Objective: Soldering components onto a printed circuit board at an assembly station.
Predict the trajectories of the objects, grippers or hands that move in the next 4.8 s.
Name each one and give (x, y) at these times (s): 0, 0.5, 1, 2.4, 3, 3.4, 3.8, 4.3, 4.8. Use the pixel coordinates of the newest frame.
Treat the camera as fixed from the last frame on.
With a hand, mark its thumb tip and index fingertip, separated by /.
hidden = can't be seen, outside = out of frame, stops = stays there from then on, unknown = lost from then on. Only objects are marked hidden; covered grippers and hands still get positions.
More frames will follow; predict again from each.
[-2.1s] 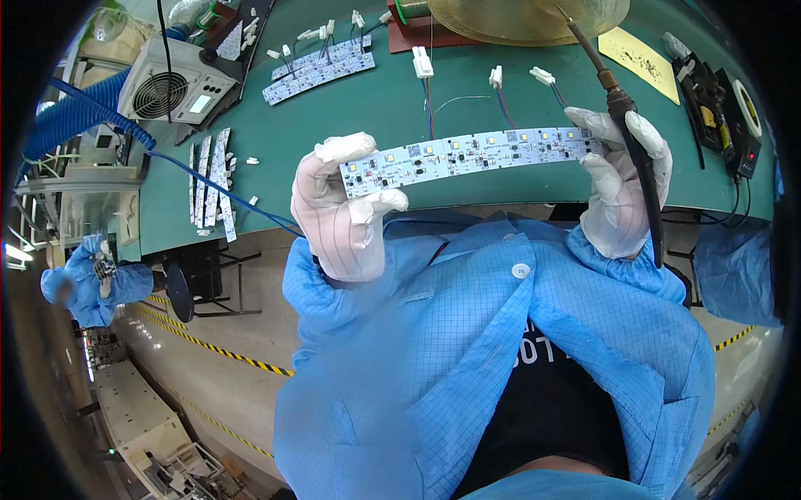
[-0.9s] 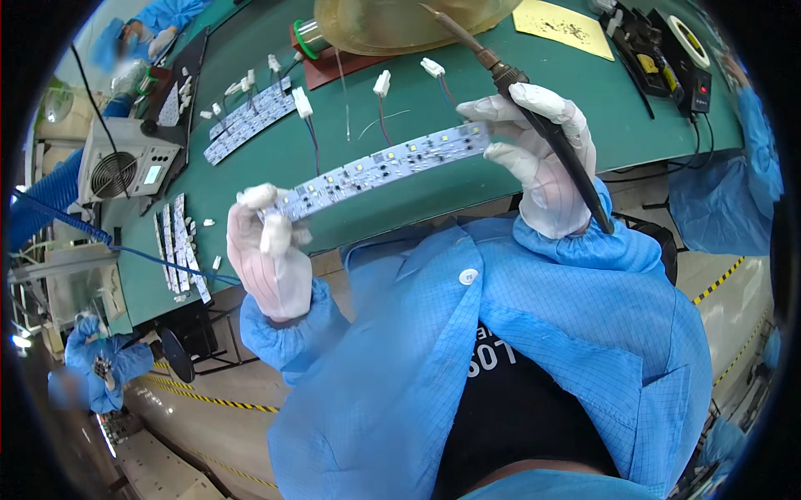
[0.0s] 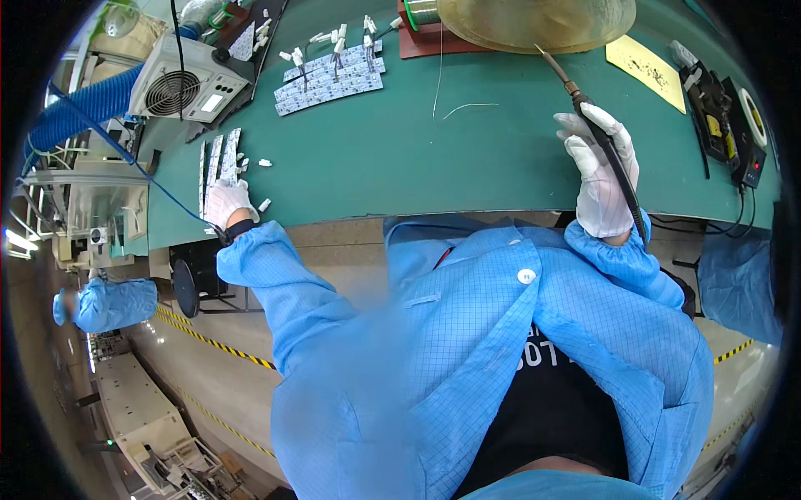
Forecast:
soldering iron: (584, 107) (585, 108) (580, 111) (616, 158) (642, 139) (640, 131) (640, 130) (610, 117) (598, 114)
white LED circuit board with connectors: (230, 162) (228, 149) (274, 147) (480, 209) (500, 176) (496, 168) (497, 167) (485, 154) (494, 166)
white LED circuit board with connectors: (248, 164) (256, 126) (325, 143) (325, 143) (324, 143) (237, 148) (245, 156) (250, 162) (250, 162)
left hand: (243, 186)/(225, 186) (249, 126)/(242, 129) (277, 137)/(282, 128) (443, 281)/(466, 181) (295, 159)/(287, 141) (236, 185)/(220, 183) (249, 190)/(231, 178) (419, 170)/(392, 139) (434, 222)/(438, 166)
right hand: (574, 141)/(583, 108) (576, 142)/(584, 109) (572, 144)/(577, 112) (594, 227)/(627, 168) (609, 201)/(655, 152) (610, 188)/(649, 142) (610, 185)/(651, 138) (609, 161)/(615, 113) (597, 136)/(596, 98)

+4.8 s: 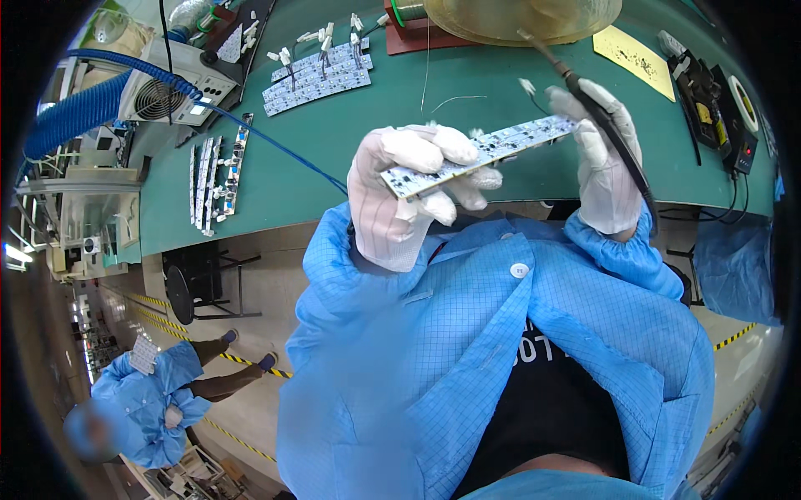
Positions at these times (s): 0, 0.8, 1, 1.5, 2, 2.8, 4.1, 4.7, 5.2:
soldering iron: (586, 100) (608, 236) (603, 236) (597, 240) (616, 222) (560, 111) (614, 99) (621, 113) (626, 106)
white LED circuit board with connectors: (482, 150) (476, 157) (476, 159) (475, 161) (477, 164) (455, 158) (470, 151) (465, 157) (464, 158)
left hand: (424, 208)/(427, 154) (476, 232)/(481, 174) (479, 235)/(484, 179) (495, 236)/(480, 190) (494, 235)/(479, 190) (411, 201)/(387, 146) (410, 151)/(386, 137) (382, 184)/(360, 129) (394, 199)/(356, 136)
right hand: (585, 121)/(583, 85) (665, 298)/(621, 228) (661, 292)/(617, 225) (652, 290)/(607, 228) (666, 271)/(624, 222) (564, 151)/(557, 112) (641, 138)/(609, 102) (588, 177)/(611, 135) (582, 173)/(619, 126)

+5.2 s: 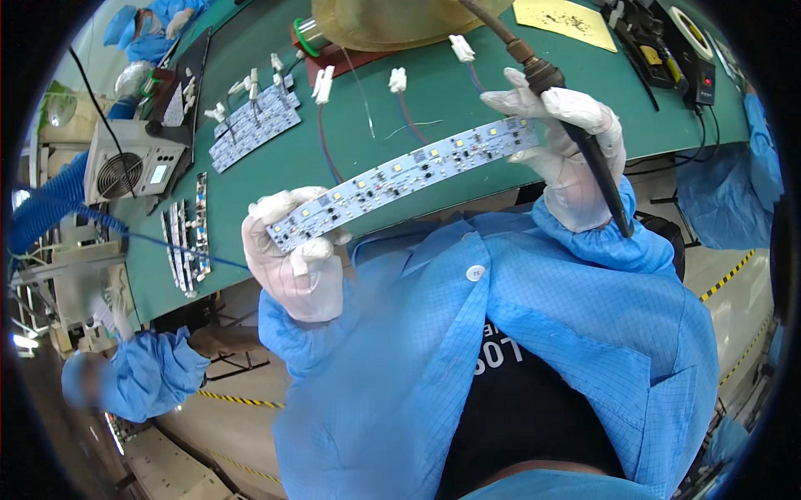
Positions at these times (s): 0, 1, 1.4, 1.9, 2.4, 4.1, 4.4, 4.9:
soldering iron: (546, 80) (518, 82) (516, 82) (510, 89) (527, 77) (521, 98) (531, 113) (509, 108)
white LED circuit board with connectors: (403, 175) (415, 174) (417, 174) (412, 171) (263, 147) hidden hidden hidden
white LED circuit board with connectors: (202, 224) (202, 224) (202, 224) (202, 224) hidden (198, 168) (340, 169) (372, 189)
left hand: (322, 249)/(280, 194) (359, 247)/(306, 197) (375, 257)/(310, 196) (328, 238)/(296, 191) (219, 181)/(202, 174) (183, 192)/(180, 170) (303, 162)/(292, 130) (345, 210)/(325, 139)
right hand: (516, 166)/(540, 106) (506, 150)/(517, 91) (507, 149)/(515, 91) (505, 157)/(510, 97) (524, 119)/(528, 82) (524, 137)/(512, 110) (481, 208)/(501, 158) (491, 176)/(496, 135)

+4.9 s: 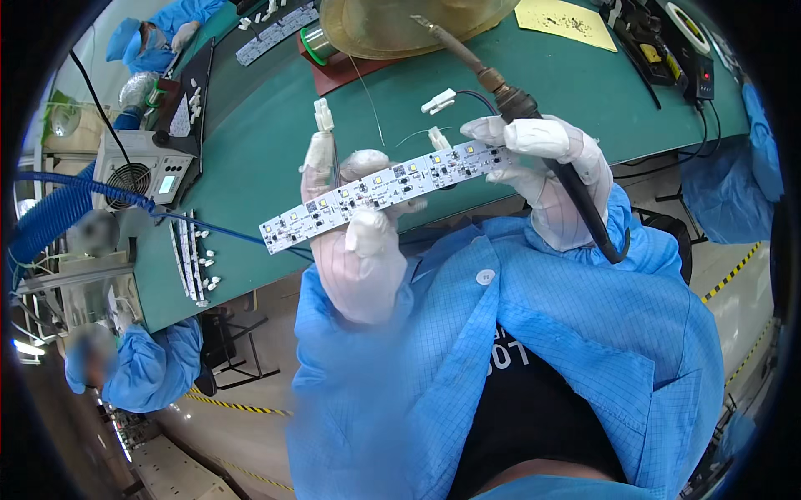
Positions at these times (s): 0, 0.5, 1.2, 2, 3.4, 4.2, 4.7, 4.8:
soldering iron: (518, 109) (523, 103) (526, 44) (481, 100) (529, 80) (522, 81) (549, 75) (553, 76)
white LED circuit board with connectors: (386, 189) (400, 182) (375, 182) (367, 202) (402, 189) (408, 183) (408, 174) (410, 174)
left hand: (361, 208)/(339, 139) (382, 190)/(407, 134) (367, 177)/(347, 122) (399, 266)/(369, 107) (370, 233)/(303, 210) (346, 250)/(316, 213) (326, 231)/(286, 191) (324, 228)/(283, 191)
right hand: (502, 175)/(507, 134) (499, 179)/(503, 136) (525, 115)/(531, 57) (475, 184)/(480, 139) (516, 151)/(535, 103) (527, 131)/(528, 96) (530, 148)/(547, 104) (530, 157)/(553, 106)

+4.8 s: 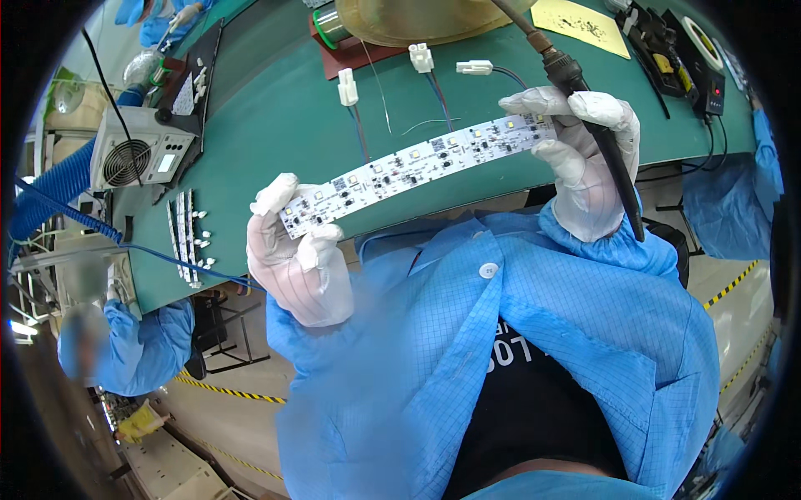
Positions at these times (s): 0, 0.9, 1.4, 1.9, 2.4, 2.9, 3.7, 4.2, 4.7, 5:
soldering iron: (566, 75) (562, 80) (544, 80) (523, 81) (520, 82) (528, 85) (538, 104) (543, 90) (546, 79) (546, 80)
white LED circuit board with connectors: (416, 165) (420, 164) (384, 155) (265, 116) stops
white LED circuit board with connectors: (190, 237) (190, 237) (190, 237) (190, 237) (188, 224) (189, 196) (411, 172) (399, 179) (391, 178) (385, 183)
left hand: (324, 217)/(283, 178) (309, 217)/(274, 177) (272, 194)/(262, 164) (239, 148)/(224, 140) (194, 231)/(189, 239) (173, 189)/(183, 163) (361, 167)/(408, 123) (388, 199)/(366, 116) (325, 236)/(274, 177) (339, 247)/(291, 178)
right hand: (538, 155)/(564, 105) (531, 172)/(575, 115) (517, 165)/(544, 116) (514, 129)/(526, 91) (515, 128)/(521, 96) (519, 131)/(527, 100) (516, 181)/(530, 145) (518, 176)/(536, 120) (520, 164)/(551, 106) (525, 155)/(553, 100)

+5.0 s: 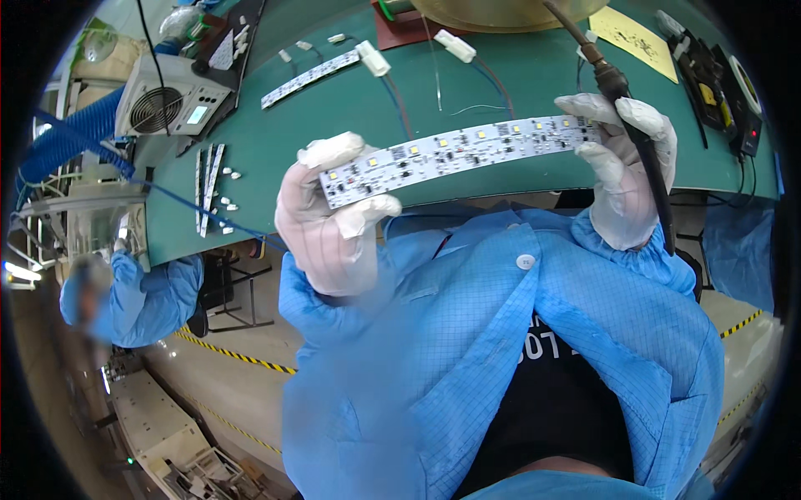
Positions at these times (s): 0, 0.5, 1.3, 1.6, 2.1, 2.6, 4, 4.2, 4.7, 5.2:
soldering iron: (613, 87) (604, 84) (598, 90) (590, 90) (595, 82) (591, 99) (586, 97) (594, 95) (582, 84) (579, 85)
white LED circuit board with connectors: (458, 150) (458, 156) (464, 153) (457, 151) (451, 137) (304, 75) (319, 87) stops
white LED circuit board with connectors: (212, 189) (212, 189) (212, 189) (212, 189) (212, 189) (212, 189) (262, 142) (384, 134) (445, 136) (437, 134)
left hand: (397, 209)/(345, 134) (405, 211)/(352, 150) (378, 217)/(347, 146) (366, 187)/(351, 155) (317, 160)/(338, 138) (232, 119)/(238, 103) (234, 134)/(253, 122) (328, 111)/(359, 105) (422, 184)/(430, 104) (486, 183)/(463, 127)
right hand: (582, 153)/(617, 107) (580, 149)/(610, 103) (585, 161)/(601, 106) (591, 137)/(595, 99) (569, 147)/(586, 100) (573, 141)/(586, 119) (570, 139)/(584, 113) (554, 175)/(580, 120) (589, 132)/(587, 93) (582, 132)/(584, 91)

